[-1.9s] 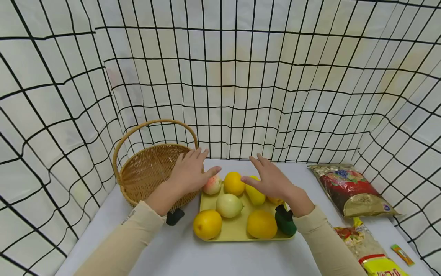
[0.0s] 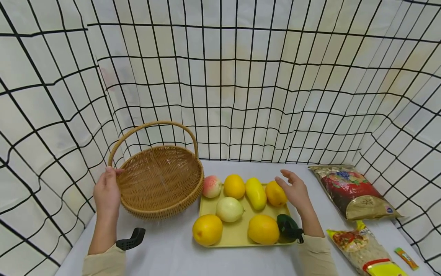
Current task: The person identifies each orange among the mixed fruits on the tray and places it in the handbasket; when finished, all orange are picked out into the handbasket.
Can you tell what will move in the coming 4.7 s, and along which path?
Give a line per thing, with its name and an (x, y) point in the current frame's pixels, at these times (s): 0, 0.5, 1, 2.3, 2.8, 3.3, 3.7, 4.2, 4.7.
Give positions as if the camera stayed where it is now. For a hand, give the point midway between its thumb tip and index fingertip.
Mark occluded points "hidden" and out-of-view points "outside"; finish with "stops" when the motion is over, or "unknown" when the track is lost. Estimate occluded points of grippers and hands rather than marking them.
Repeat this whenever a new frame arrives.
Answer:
orange: (276, 193) (276, 193) (273, 191) (269, 179) (248, 180) (228, 186) (213, 185) (197, 181) (187, 182)
right hand: (270, 173) (267, 183) (265, 188) (262, 172) (243, 175) (224, 183) (209, 181) (191, 177) (181, 178)

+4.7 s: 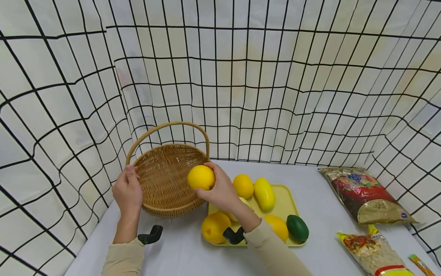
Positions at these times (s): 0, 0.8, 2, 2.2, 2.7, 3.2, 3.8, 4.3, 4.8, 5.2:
orange: (201, 179) (176, 196) (182, 192) stops
orange: (216, 228) (216, 228) (216, 228) (216, 228) (216, 228) (215, 229) (215, 229) (215, 222) (217, 211) (213, 202)
right hand: (192, 176) (167, 192) (191, 194) (198, 198) (205, 211) (205, 223) (205, 226) (204, 218) (208, 207) (205, 196)

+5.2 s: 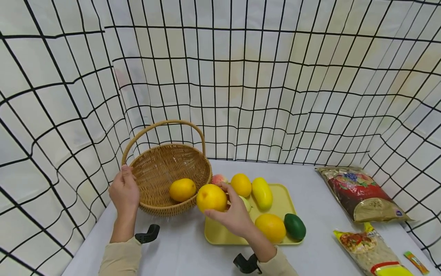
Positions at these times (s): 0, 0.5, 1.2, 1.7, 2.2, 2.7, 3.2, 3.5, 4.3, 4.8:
orange: (212, 199) (201, 187) (177, 188) (171, 193) (171, 196) (170, 175) stops
right hand: (203, 195) (194, 184) (171, 186) (165, 188) (163, 190) (166, 189) (178, 192) (191, 199) (235, 209) (260, 206)

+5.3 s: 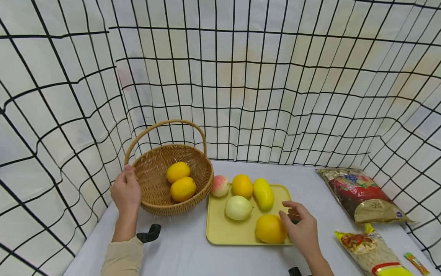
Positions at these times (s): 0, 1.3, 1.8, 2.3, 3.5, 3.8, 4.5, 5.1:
orange: (271, 229) (266, 228) (265, 226) (262, 219) (211, 189) (200, 186) (176, 189) (169, 193)
right hand: (271, 206) (254, 224) (253, 220) (251, 214) (202, 186) (191, 183) (166, 185) (159, 189)

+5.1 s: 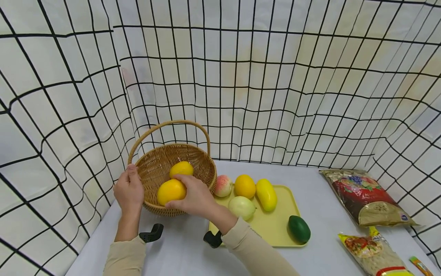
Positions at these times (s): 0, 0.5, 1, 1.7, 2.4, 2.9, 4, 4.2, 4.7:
orange: (172, 193) (170, 195) (162, 189) stops
right hand: (162, 189) (160, 192) (162, 191) (191, 183) (233, 174) (239, 175) (238, 182) (239, 182) (240, 176)

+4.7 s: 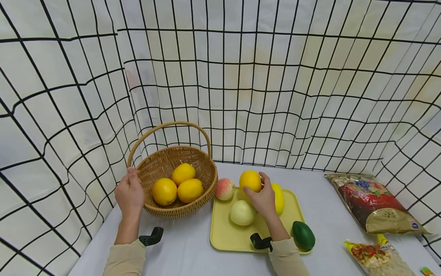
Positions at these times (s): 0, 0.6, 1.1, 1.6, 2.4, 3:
orange: (250, 182) (248, 175) (223, 184) (205, 181) (182, 193) (174, 202)
right hand: (243, 179) (239, 172) (214, 180) (197, 177) (173, 189) (173, 190)

